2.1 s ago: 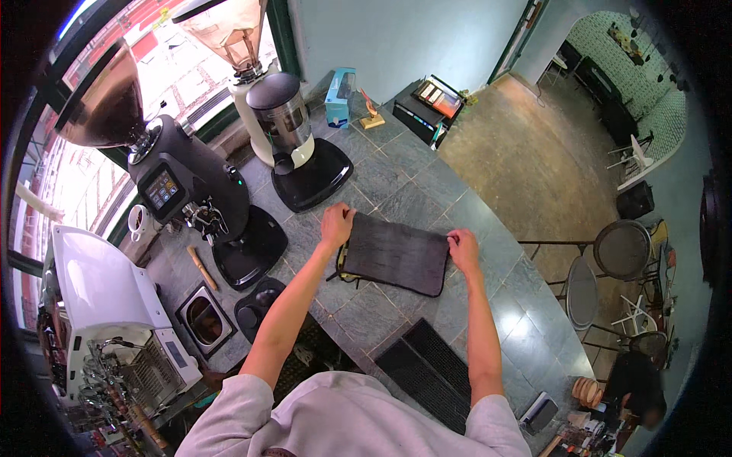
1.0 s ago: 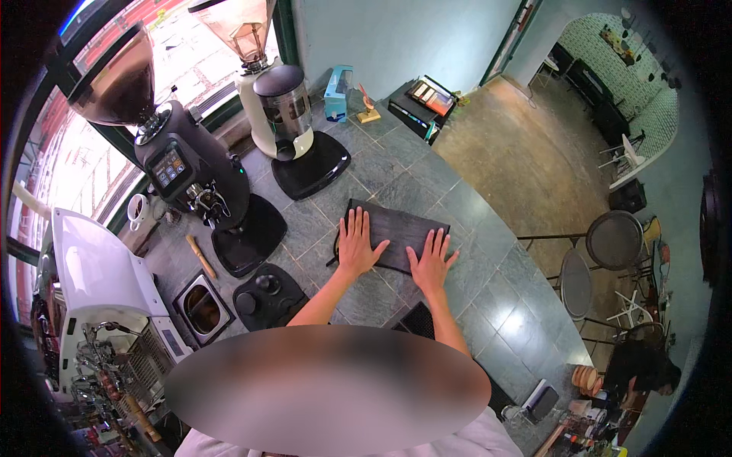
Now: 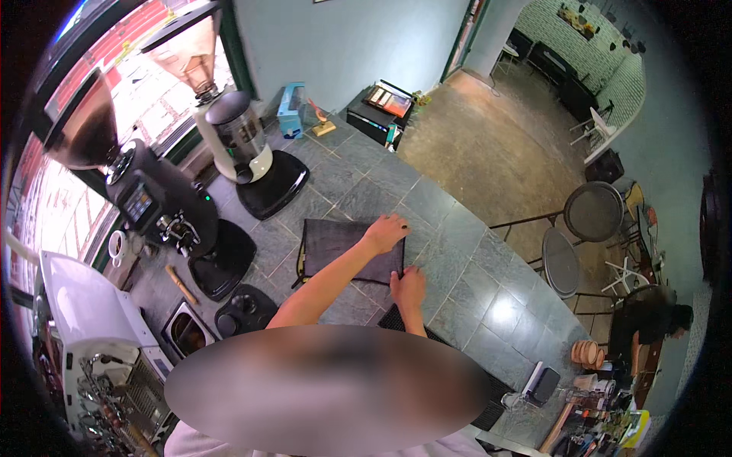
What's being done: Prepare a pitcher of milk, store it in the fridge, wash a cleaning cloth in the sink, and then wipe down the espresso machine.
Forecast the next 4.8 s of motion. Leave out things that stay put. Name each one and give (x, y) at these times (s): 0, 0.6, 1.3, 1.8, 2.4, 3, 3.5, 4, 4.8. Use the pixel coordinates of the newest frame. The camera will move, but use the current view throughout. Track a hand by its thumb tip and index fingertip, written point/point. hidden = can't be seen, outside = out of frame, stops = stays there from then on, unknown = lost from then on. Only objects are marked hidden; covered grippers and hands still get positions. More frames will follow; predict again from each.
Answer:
dark grey cleaning cloth: (352, 250) (356, 256) (342, 254) (339, 253) (340, 250) (337, 254) (341, 259) (346, 260) (353, 246)
left hand: (393, 240)/(408, 228) (396, 227)/(399, 226) (348, 229)/(350, 229) (342, 227)/(344, 228) (325, 218)/(323, 212) (312, 233)/(306, 229) (337, 237)/(332, 235) (344, 234)/(339, 227) (306, 208)/(305, 209)
right hand: (396, 274)/(408, 271) (395, 274)/(408, 271) (354, 281)/(359, 274) (346, 283)/(351, 273) (302, 275)/(315, 260) (316, 282)/(318, 266) (354, 278)/(355, 272) (365, 281)/(367, 274) (335, 258)/(347, 227)

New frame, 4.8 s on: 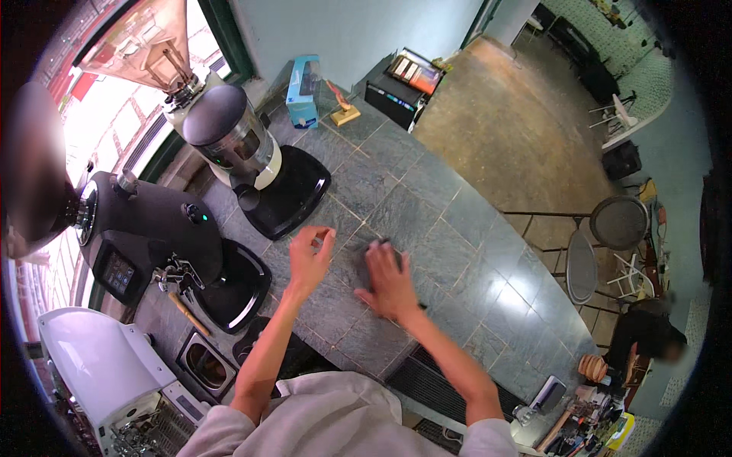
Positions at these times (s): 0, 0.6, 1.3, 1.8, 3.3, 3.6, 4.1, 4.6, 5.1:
dark grey cleaning cloth: (387, 272) (516, 325) (396, 275) (340, 343) (328, 399) stops
brown hand towel: hidden hidden (253, 405) (253, 405) (253, 405) (278, 412) (250, 432) (249, 446) (249, 435)
left hand: (332, 233)/(329, 233) (319, 280)/(318, 277) (326, 377)/(324, 372) (317, 422)/(313, 413) (274, 441)/(276, 434) (282, 423)/(273, 410) (269, 421)/(261, 407) (255, 453)/(236, 444) (233, 456)/(219, 442)
right hand: (365, 284)/(379, 248) (522, 312)/(539, 315) (384, 273)/(392, 248) (338, 358)/(321, 341) (268, 426)/(265, 422) (230, 441)/(229, 449) outside/(220, 442) (247, 453)/(248, 433) (263, 439)/(263, 432)

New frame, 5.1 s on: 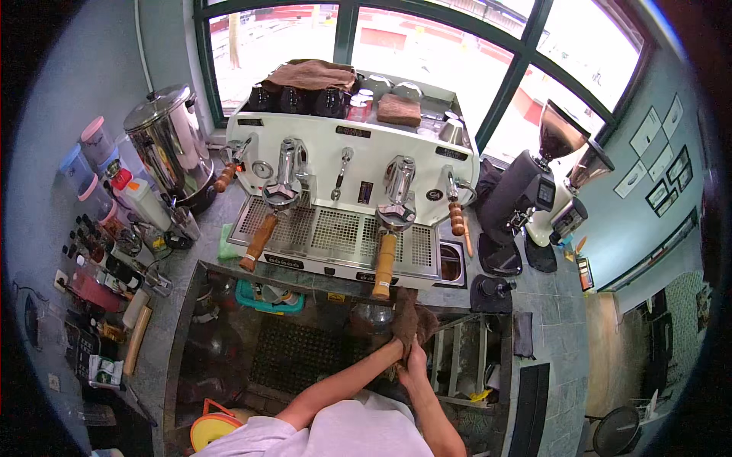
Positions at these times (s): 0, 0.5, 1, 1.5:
brown hand towel: (411, 322) (404, 327) (392, 329) (415, 326)
left hand: (427, 310)/(424, 292) (413, 326)/(421, 318) (384, 327)/(397, 324) (418, 330)/(413, 336)
right hand: (413, 336)/(403, 336) (413, 332)/(400, 331) (429, 323)/(440, 335) (410, 332)/(420, 319)

